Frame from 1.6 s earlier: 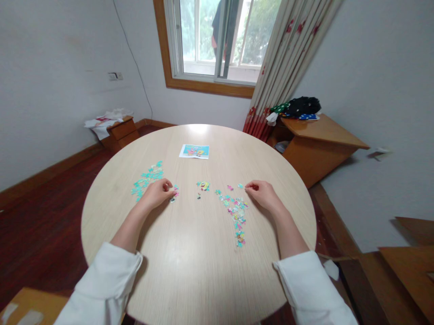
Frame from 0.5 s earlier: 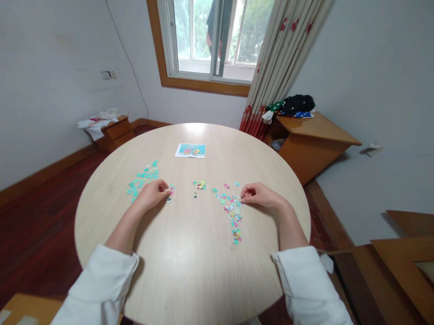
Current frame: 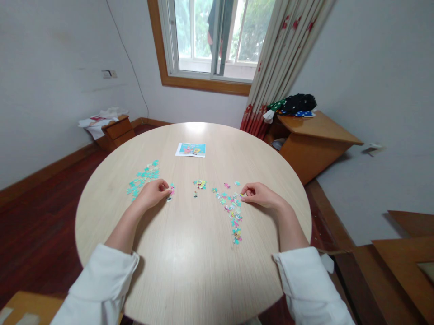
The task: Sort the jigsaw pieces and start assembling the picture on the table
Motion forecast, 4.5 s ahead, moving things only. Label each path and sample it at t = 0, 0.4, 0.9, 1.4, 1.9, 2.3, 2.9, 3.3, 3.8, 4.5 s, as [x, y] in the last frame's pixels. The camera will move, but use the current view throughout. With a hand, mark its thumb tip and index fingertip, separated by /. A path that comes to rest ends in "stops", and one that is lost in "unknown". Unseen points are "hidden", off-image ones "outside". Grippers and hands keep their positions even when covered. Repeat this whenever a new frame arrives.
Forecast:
right hand: [241, 200]/[242, 198] [235, 195]/[238, 194] [223, 205]/[222, 200] [218, 195]/[221, 193] [219, 198]/[219, 197] [219, 199]/[218, 198] [220, 199]/[219, 201] [220, 200]/[219, 201] [219, 200]/[219, 201] [231, 183]/[229, 185]

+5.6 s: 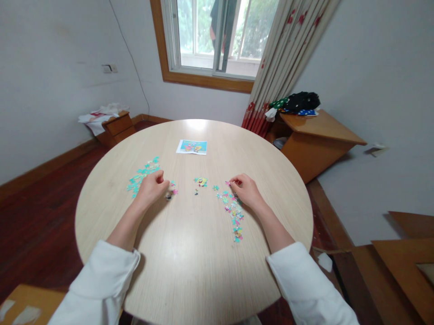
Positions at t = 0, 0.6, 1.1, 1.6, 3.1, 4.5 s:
left hand: [164, 182]/[159, 184] [166, 178]/[165, 180] [166, 178]/[166, 181] [169, 183]/[169, 184] [172, 187]/[164, 189] [173, 186]/[164, 189]
right hand: [232, 183]/[229, 184] [230, 184]/[228, 185] [230, 185]/[227, 186] [230, 185]/[227, 186] [242, 185]/[240, 185] [240, 214]/[237, 212]

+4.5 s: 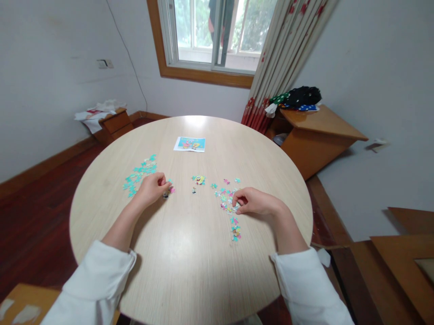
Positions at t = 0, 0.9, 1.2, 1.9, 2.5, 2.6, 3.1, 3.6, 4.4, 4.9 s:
small blue and white jigsaw piece: [235, 209] [204, 189] [203, 189] [192, 182] stops
left hand: [170, 184]/[161, 187] [201, 193]/[203, 187] [201, 193]/[203, 187] [192, 184]/[195, 179] [191, 182]/[193, 180] [191, 182]/[193, 180] [190, 183]/[192, 180] stops
right hand: [238, 213]/[235, 210] [204, 189]/[208, 187] [203, 188]/[206, 187] [207, 183]/[203, 181] [204, 193]/[197, 186] stops

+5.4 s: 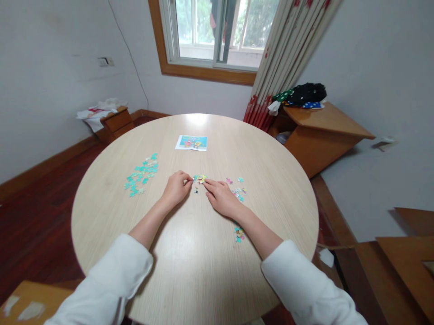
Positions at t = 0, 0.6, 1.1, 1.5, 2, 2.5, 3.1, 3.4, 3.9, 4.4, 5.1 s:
left hand: [191, 181]/[193, 183] [184, 181]/[195, 179] [184, 182]/[195, 179] [182, 182]/[191, 181] [183, 181]/[186, 182] [181, 181]/[184, 183] [184, 186]/[182, 188] [184, 188]/[181, 190] [185, 187]/[183, 189] [187, 190]/[183, 192] [187, 190]/[184, 193]
right hand: [208, 193]/[199, 186] [207, 193]/[199, 185] [208, 192]/[200, 185] [218, 183]/[210, 177] [239, 176]/[234, 175] [240, 176]/[235, 176] [252, 175]/[248, 175] [244, 184]/[243, 184] [236, 195]/[237, 192] [240, 220]/[239, 216] [239, 232]/[236, 230]

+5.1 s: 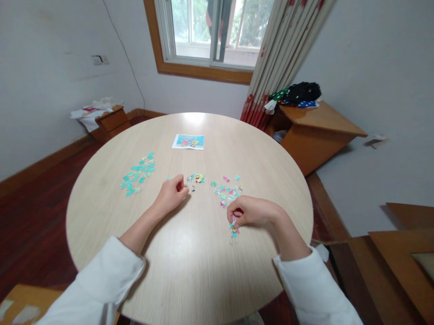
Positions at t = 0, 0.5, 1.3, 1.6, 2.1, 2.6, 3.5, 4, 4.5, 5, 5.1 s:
small teal patterned jigsaw piece: [232, 226] [225, 218] [211, 216] [207, 201] [201, 179] [201, 177] [194, 180] stops
left hand: [184, 189]/[180, 191] [184, 188]/[180, 190] [198, 196]/[196, 199] [207, 204]/[207, 205] [197, 183]/[194, 186] [191, 177]/[189, 180] [193, 180]/[191, 183] [193, 184]/[195, 183] stops
right hand: [235, 229]/[233, 227] [229, 218]/[228, 220] [216, 214]/[214, 217] [210, 203]/[210, 205] [204, 178]/[201, 179] [204, 178]/[200, 175] [194, 181]/[192, 180] [198, 180]/[193, 179] [203, 179]/[197, 179] stops

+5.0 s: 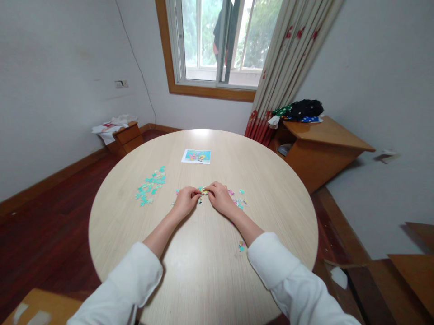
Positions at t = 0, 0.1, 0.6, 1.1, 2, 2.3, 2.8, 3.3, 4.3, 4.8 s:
right hand: [209, 192]/[203, 191] [209, 192]/[203, 191] [209, 192]/[203, 191] [210, 192]/[204, 191] [201, 196]/[199, 194] stops

